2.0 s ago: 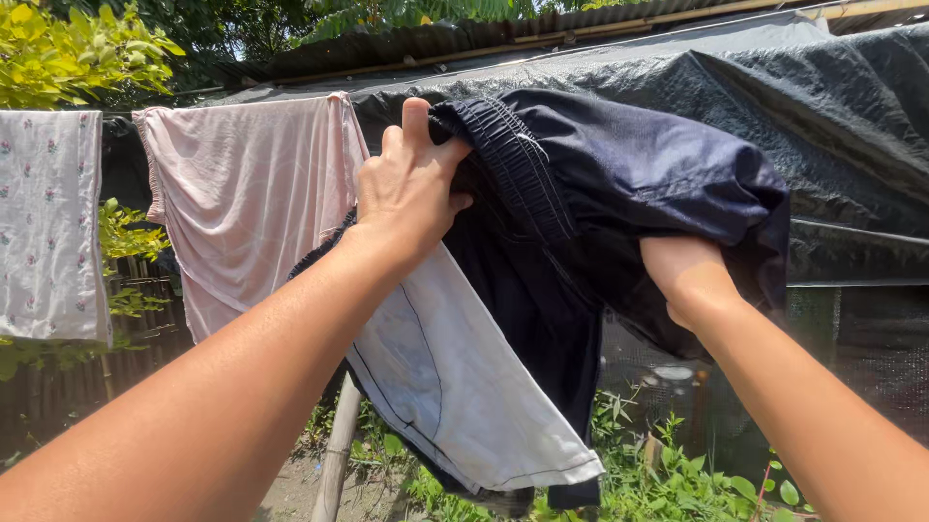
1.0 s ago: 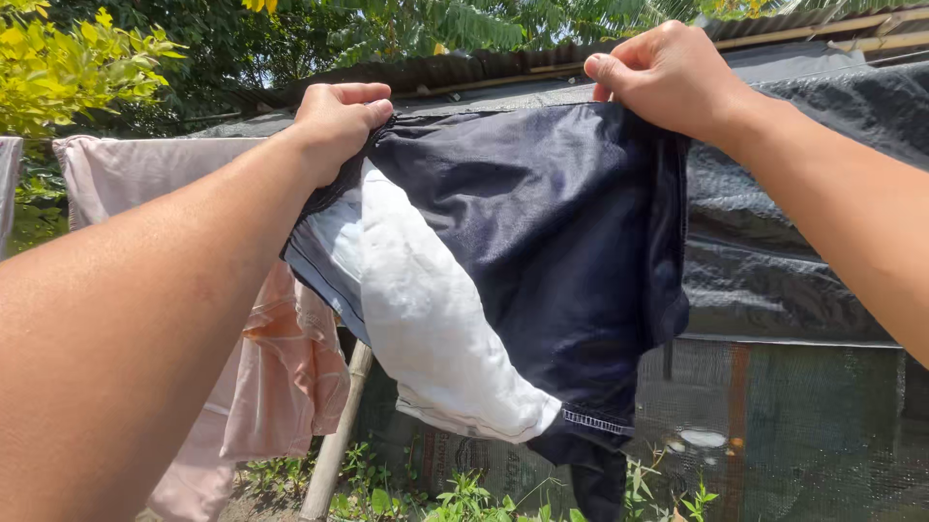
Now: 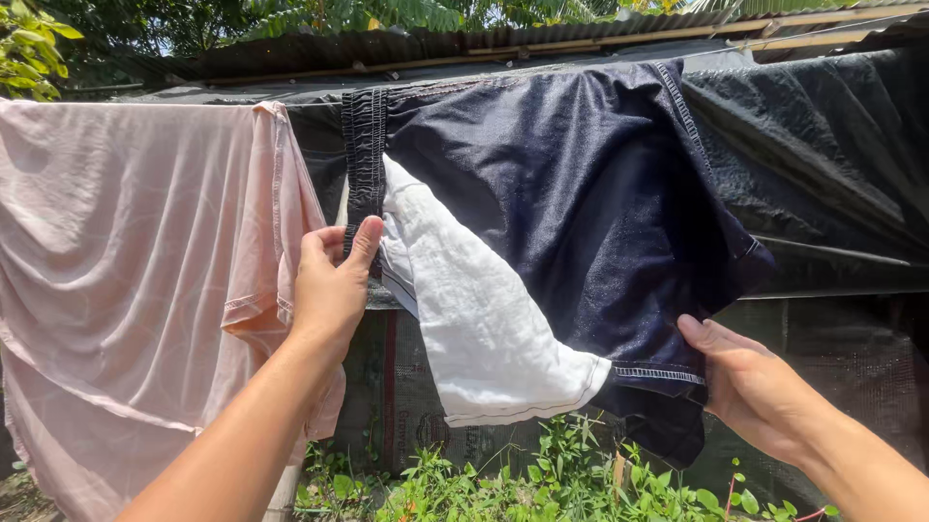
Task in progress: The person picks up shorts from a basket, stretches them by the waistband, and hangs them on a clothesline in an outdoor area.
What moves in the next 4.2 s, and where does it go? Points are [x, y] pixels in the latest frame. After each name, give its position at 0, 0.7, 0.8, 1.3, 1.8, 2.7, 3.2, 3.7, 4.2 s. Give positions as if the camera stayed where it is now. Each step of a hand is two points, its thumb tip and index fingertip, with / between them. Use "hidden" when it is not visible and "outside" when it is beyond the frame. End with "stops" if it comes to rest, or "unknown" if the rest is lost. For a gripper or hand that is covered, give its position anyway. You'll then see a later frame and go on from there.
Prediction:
navy shorts with white pocket lining: [544, 239] [565, 244] [563, 241] [588, 259] [564, 222] [561, 218] [555, 218] [513, 228] [477, 226]
pale pink patterned garment: [145, 276] [145, 276] [145, 276] [145, 276] [145, 276] [171, 277] [146, 259] outside outside
left hand: [381, 224]/[341, 226] [360, 247]/[334, 238] [363, 252]/[334, 241] [364, 255]/[336, 234] [46, 106]/[63, 96] outside [6, 145]/outside [147, 214]/[144, 172] [224, 286]/[184, 236]
right hand: [697, 317]/[689, 324] [768, 307]/[733, 313] [739, 325]/[716, 305] [785, 317]/[762, 329] unknown

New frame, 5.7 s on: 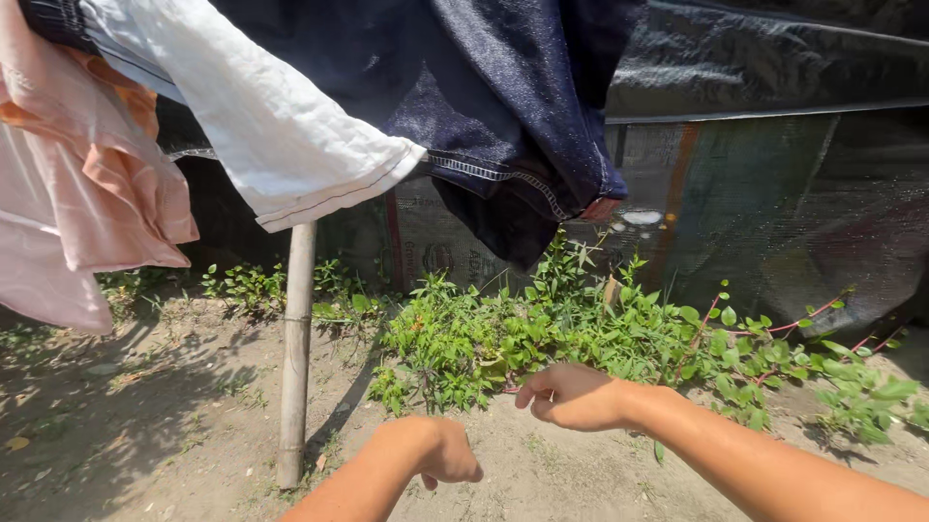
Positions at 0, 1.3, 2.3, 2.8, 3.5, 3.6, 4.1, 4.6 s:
left hand: [473, 479]/[451, 474] outside outside outside outside outside outside outside
right hand: [544, 409]/[524, 405] outside outside outside outside outside outside outside

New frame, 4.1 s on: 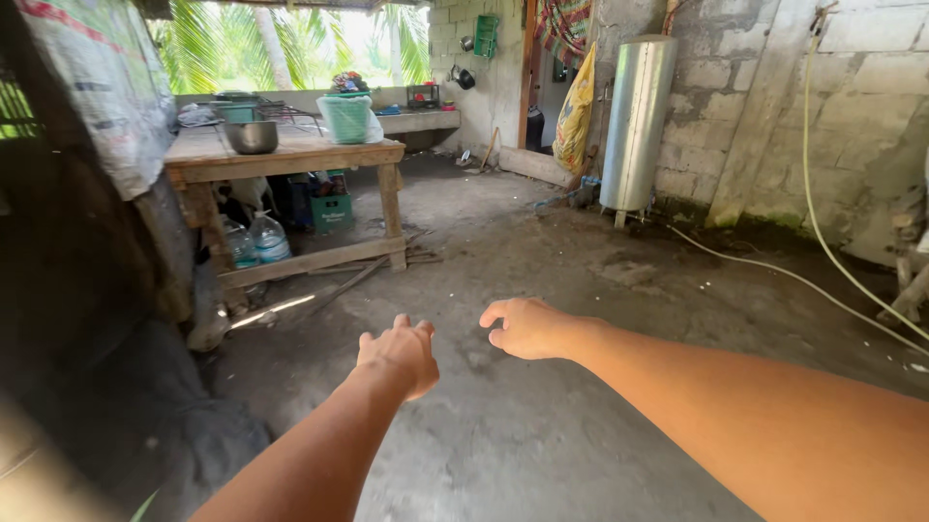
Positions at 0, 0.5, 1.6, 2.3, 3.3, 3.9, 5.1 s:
plain dark navy garment: hidden hidden hidden [402, 61] [402, 61] [402, 61] [384, 68]
left hand: [416, 369]/[428, 332] [514, 307]/[522, 279] [507, 176]/[504, 176] [476, 128]/[474, 127] [450, 112]/[447, 113] [404, 94]/[401, 94] [371, 75]/[351, 76]
right hand: [497, 340]/[489, 324] [553, 289]/[546, 284] [513, 171]/[509, 173] [493, 115]/[489, 113] [466, 94]/[459, 92] [429, 96]/[421, 85] [377, 58]/[371, 48]

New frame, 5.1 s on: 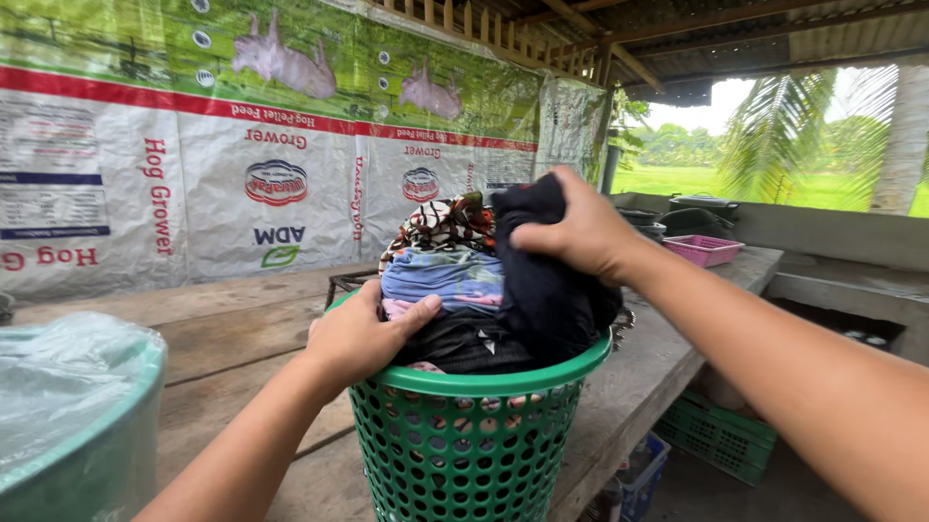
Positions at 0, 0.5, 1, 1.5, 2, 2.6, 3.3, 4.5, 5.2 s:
dark garment with white stitching: hidden hidden hidden hidden hidden [466, 325] [813, 307] [851, 346] [691, 470]
plain dark navy garment: [552, 283] [551, 303] [534, 305] [540, 297] [553, 285] [482, 255] [558, 315] [572, 313] [572, 313]
light blue and pink garment: [443, 280] [458, 246] [457, 244] [424, 246] [453, 259] [443, 283] [430, 317] stops
orange, brown and white patterned garment: [443, 226] [443, 226] [443, 226] [443, 226] [443, 226] [443, 226] [443, 226] [443, 226] [539, 222]
left hand: [440, 306]/[396, 286] [474, 247]/[455, 275] [473, 334]/[439, 298] [516, 247]/[439, 278] [500, 285]/[430, 260] [488, 229]/[463, 219] [524, 236]/[481, 199] [838, 404]/[822, 359] [523, 201]/[520, 170]
right hand: [515, 243]/[526, 200] [486, 292]/[477, 202] [475, 280]/[492, 210] [529, 204]/[504, 210] [555, 223]/[549, 191] [476, 368]/[491, 294] [894, 200]/[875, 195] [768, 355]/[745, 354] [682, 341]/[671, 331]

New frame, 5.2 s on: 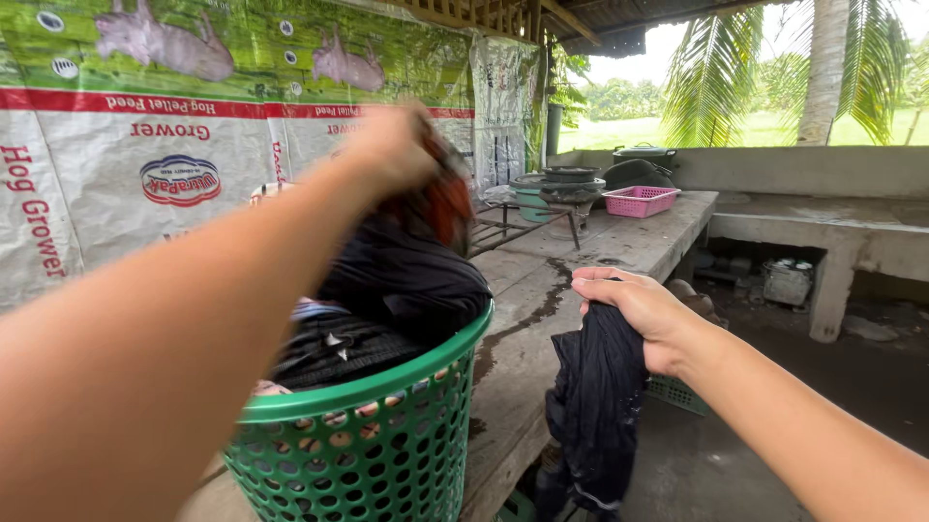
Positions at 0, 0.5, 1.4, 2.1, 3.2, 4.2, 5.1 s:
dark garment with white stitching: [598, 399] [563, 363] [716, 367] [660, 366] [778, 375] [690, 465] [340, 384]
plain dark navy garment: [406, 276] [406, 276] [406, 276] [406, 276] [406, 276] [406, 276] [485, 278]
light blue and pink garment: [312, 309] [312, 309] [312, 309] [312, 309] [312, 309] [312, 309] [350, 227]
orange, brown and white patterned garment: [436, 188] [378, 205] [361, 193] stops
left hand: [425, 170]/[422, 140] [320, 228]/[333, 207] [690, 336]/[643, 305] [590, 275]/[616, 274] [733, 367]/[764, 356] outside [312, 216]/[333, 249]
right hand: [581, 285]/[576, 277] [542, 248]/[535, 238] [778, 298]/[754, 302] [773, 382]/[752, 322] [671, 348]/[668, 353] [628, 407]/[633, 403] [371, 269]/[348, 190]

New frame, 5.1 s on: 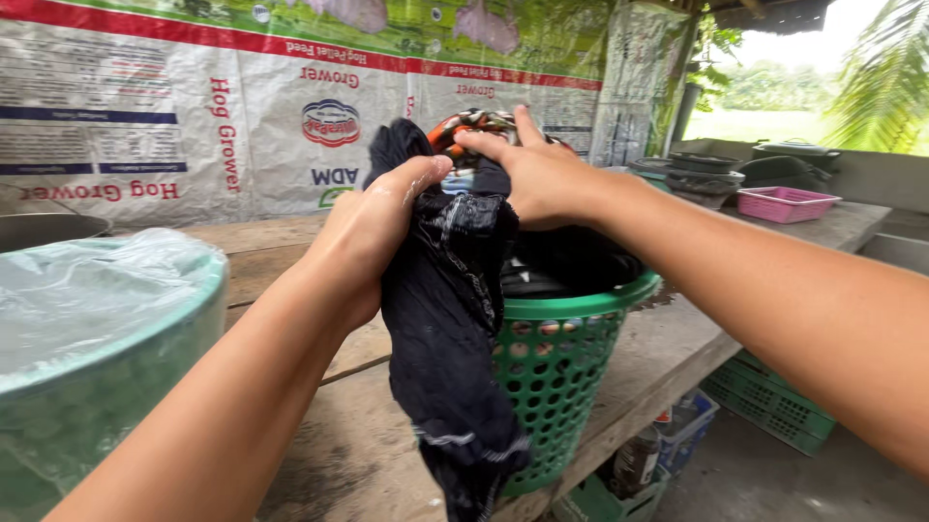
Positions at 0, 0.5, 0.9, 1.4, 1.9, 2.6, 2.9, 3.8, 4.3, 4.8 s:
dark garment with white stitching: [443, 319] [412, 350] [417, 349] [469, 333] [418, 294] [308, 69] [280, 97] [269, 254] hidden hidden
black shorts with small logo: [544, 276] [544, 276] [544, 276] [538, 292] [481, 213] [376, 199] [364, 140] [338, 259] hidden hidden
plain dark navy garment: [581, 246] [597, 229] [603, 229] [591, 229] [629, 226] [566, 279] [575, 254] [575, 254] [575, 254] hidden
light blue and pink garment: [462, 181] [520, 163] [540, 161] [532, 155] [602, 140] [482, 233] [470, 253] stops
left hand: [441, 163]/[449, 198] [467, 229]/[443, 260] [501, 264]/[469, 227] [519, 274]/[510, 245] [404, 115]/[379, 126] outside outside outside unknown
right hand: [472, 225]/[459, 148] [542, 131]/[552, 131] [573, 133]/[577, 137] [562, 140]/[572, 140] [631, 102]/[642, 111] [488, 246]/[487, 200] [482, 302]/[460, 230] [263, 36]/outside unknown

